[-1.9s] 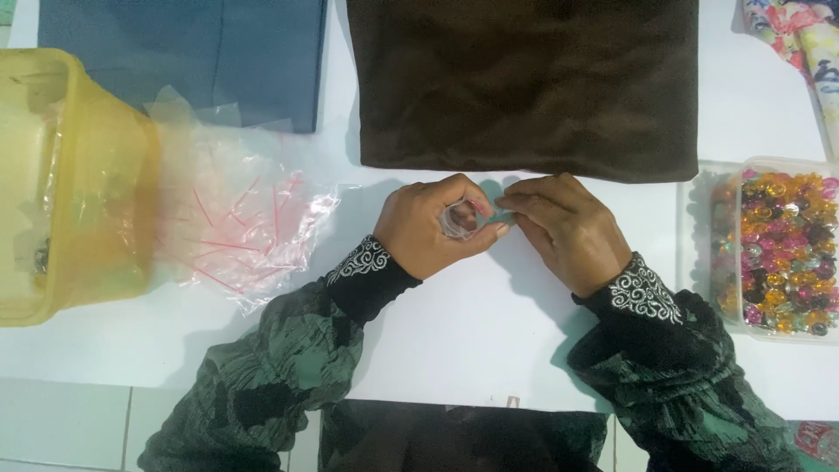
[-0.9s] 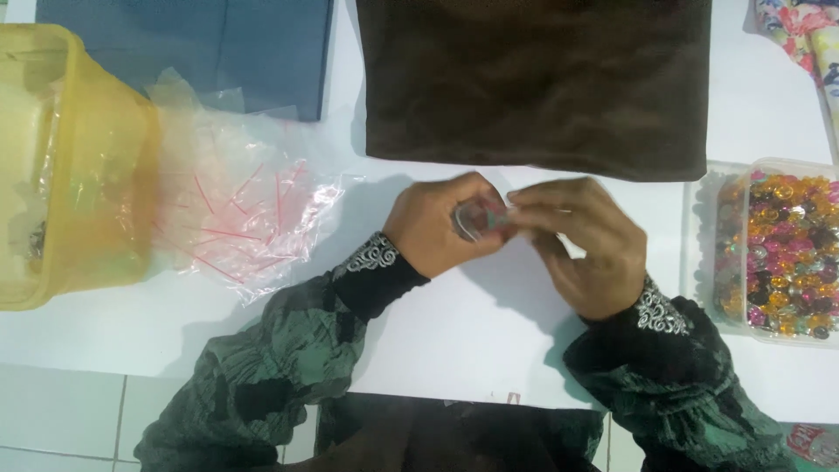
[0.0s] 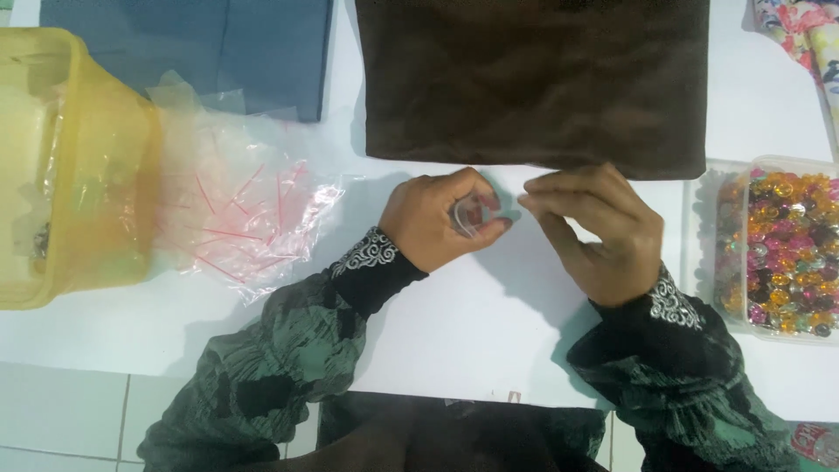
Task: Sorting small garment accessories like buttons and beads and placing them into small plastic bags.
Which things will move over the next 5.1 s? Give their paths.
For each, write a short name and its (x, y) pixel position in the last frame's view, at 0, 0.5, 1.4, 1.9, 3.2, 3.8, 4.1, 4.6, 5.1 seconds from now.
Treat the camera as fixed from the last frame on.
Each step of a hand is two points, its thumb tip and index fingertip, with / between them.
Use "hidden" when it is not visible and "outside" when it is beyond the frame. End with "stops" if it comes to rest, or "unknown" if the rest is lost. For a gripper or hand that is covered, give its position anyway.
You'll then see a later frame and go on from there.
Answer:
small zip bag of teal buttons: (473, 215) (461, 202) (490, 224) (513, 200) (497, 218) (527, 178) (513, 206) (507, 225) (519, 204)
teal buttons: hidden hidden hidden (496, 221) (492, 236) (505, 208) (505, 227) (503, 238) (515, 224)
left hand: (507, 225)/(487, 207) (499, 212)/(486, 200) (516, 249)/(512, 204) (513, 240)/(516, 183) (505, 198)/(507, 199) (517, 216)/(508, 189) (509, 210)/(501, 203) (513, 208)/(509, 207) (509, 203)/(506, 192)
right hand: (530, 198)/(520, 198) (534, 218)/(528, 205) (494, 241)/(502, 236) (562, 178)/(570, 168) (513, 219)/(510, 220) (523, 206)/(527, 196) (539, 196)/(530, 194) (526, 205)/(515, 214) (557, 182)/(536, 190)

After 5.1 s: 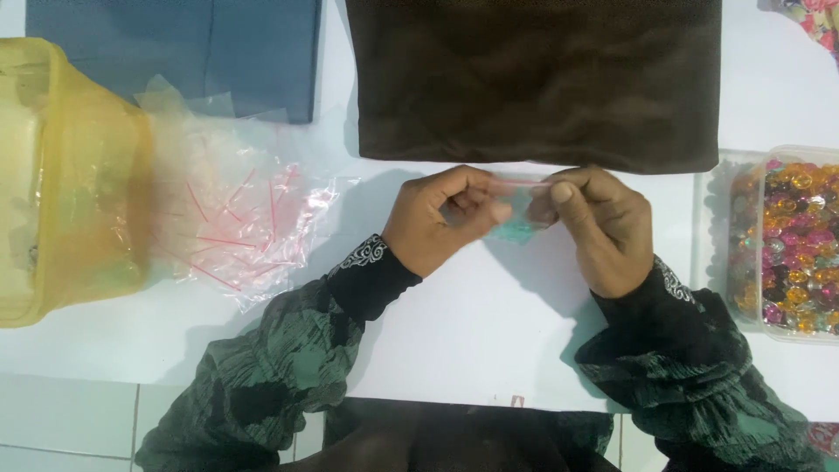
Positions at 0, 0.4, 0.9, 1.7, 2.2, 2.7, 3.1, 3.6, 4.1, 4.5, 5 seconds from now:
small zip bag of teal buttons: (516, 210) (506, 204) (483, 239) outside (28, 249) hidden hidden hidden hidden hidden hidden
teal buttons: (513, 231) (495, 238) (472, 260) hidden hidden hidden hidden hidden hidden hidden hidden
left hand: (506, 209)/(503, 198) (491, 223)/(487, 206) (464, 255)/(467, 245) (26, 254)/outside (59, 257)/(66, 247) outside (392, 234)/(384, 160) (535, 225)/(556, 186) (740, 250)/(792, 234) (755, 226)/(805, 221) (763, 277)/(763, 262)
right hand: (556, 186)/(534, 194) (510, 211)/(515, 223) (499, 222)/(504, 229) outside (17, 238)/(54, 231) (252, 349)/(217, 286) (495, 286)/(487, 238) (513, 253)/(520, 217) (755, 260)/(749, 233) (778, 241)/(773, 232) (832, 235)/(835, 220)

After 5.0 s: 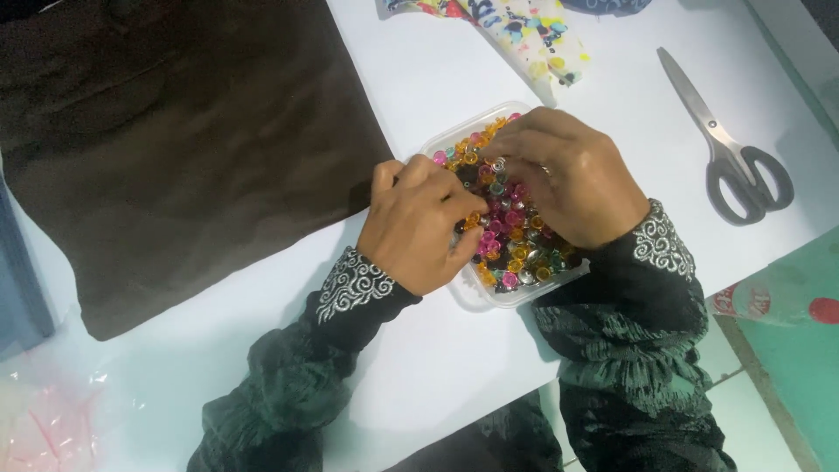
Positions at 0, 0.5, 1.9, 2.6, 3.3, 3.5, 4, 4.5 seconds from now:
left hand: (481, 227)/(477, 212) (480, 201)/(495, 191) (460, 205)/(435, 183) (460, 162)/(459, 162) (465, 188)/(457, 179) (455, 195)/(440, 177) (465, 181)/(452, 172) (305, 295)/(304, 289)
right hand: (501, 164)/(491, 152) (494, 175)/(482, 163) (484, 178)/(473, 168) (491, 155)/(472, 146) (483, 209)/(466, 189) (485, 205)/(473, 182) (486, 183)/(470, 170) (471, 188)/(459, 172)

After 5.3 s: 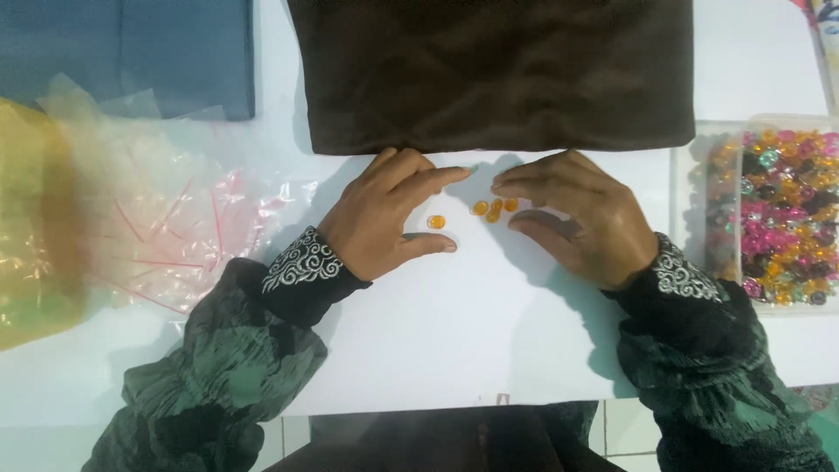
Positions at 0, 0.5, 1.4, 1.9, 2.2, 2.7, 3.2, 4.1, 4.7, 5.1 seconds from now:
bunch of orange buttons: hidden hidden hidden hidden outside outside (607, 217) (517, 185) hidden hidden
left hand: (453, 244)/(465, 173) (477, 224)/(484, 186) (803, 207)/(826, 204) (802, 203)/(831, 196) outside outside (528, 159)/(550, 138) (469, 149)/(491, 136) (483, 167)/(498, 158) (500, 235)/(507, 173)
right hand: (509, 219)/(496, 193) (520, 208)/(502, 187) (748, 268)/(754, 248) outside outside outside (598, 225)/(593, 208) (507, 183)/(501, 174) (476, 203)/(474, 204) (817, 211)/(812, 189)

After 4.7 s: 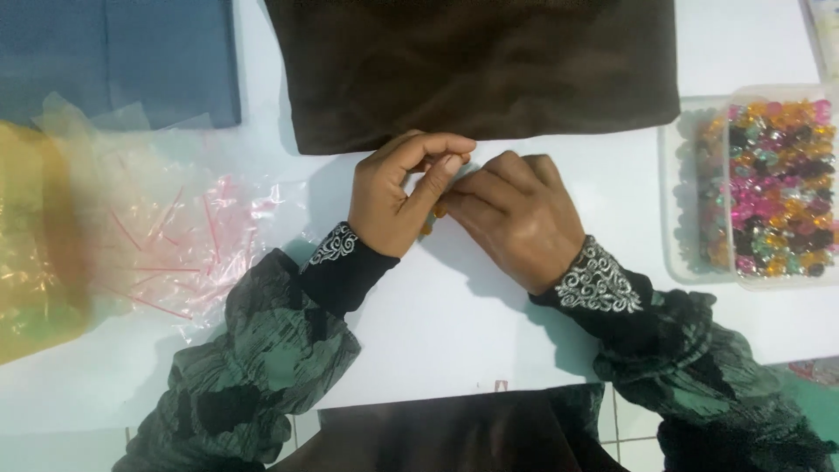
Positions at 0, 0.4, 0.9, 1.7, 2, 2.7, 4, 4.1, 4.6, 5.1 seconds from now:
bunch of orange buttons: (481, 194) (481, 194) (484, 192) (476, 194) (472, 195) (469, 197) hidden hidden (504, 170) (487, 183)
left hand: (453, 159)/(468, 149) (479, 225)/(481, 164) (473, 225)/(467, 147) (460, 237)/(458, 156) (459, 238)/(457, 158) (460, 242)/(459, 157) (457, 244)/(455, 141) (456, 244)/(454, 145) (448, 203)/(460, 169) (484, 234)/(473, 149)
right hand: (453, 195)/(451, 196) (790, 181)/(783, 160) (510, 182)/(499, 165) (514, 175)/(504, 153) (490, 201)/(478, 173) (476, 218)/(463, 189) (462, 228)/(451, 209) (461, 232)/(452, 214) (516, 173)/(502, 141) (491, 212)/(488, 156)

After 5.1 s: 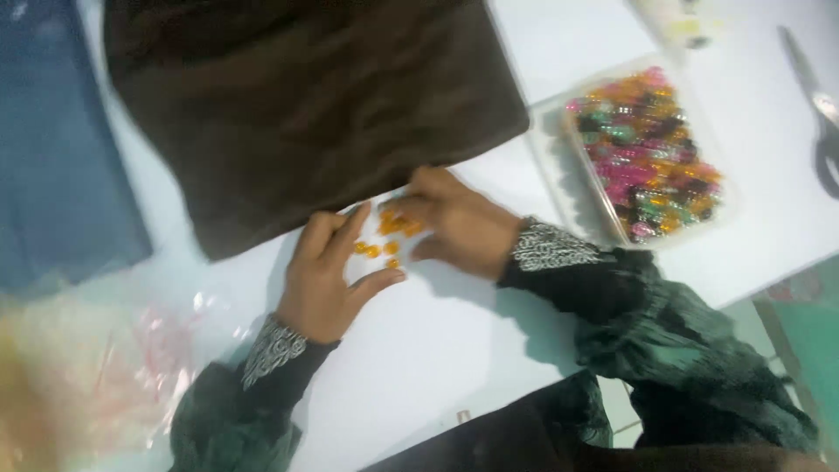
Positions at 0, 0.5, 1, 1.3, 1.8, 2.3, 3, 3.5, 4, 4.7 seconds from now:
bunch of orange buttons: (396, 228) (391, 239) (381, 250) (380, 247) (377, 243) (377, 243) (377, 243) (377, 243) hidden hidden
empty clear zip bag: hidden hidden hidden hidden (105, 359) (38, 375) (150, 251) (331, 231) (343, 260) (346, 266)
left hand: (405, 275)/(365, 206) (392, 265)/(365, 202) (382, 337)/(336, 284) (101, 380)/(32, 356) (86, 370)/(81, 367) (14, 399)/(23, 388) (138, 306)/(176, 294) (320, 227)/(323, 220) (346, 246)/(335, 255) (386, 262)/(346, 227)
right hand: (410, 252)/(389, 204) (394, 261)/(371, 214) (411, 256)/(369, 204) (296, 314)/(257, 292) (94, 340)/(91, 337) (34, 351)/(44, 346) (185, 263)/(182, 252) (365, 234)/(359, 209) (345, 263)/(337, 263) (345, 296)/(353, 291)

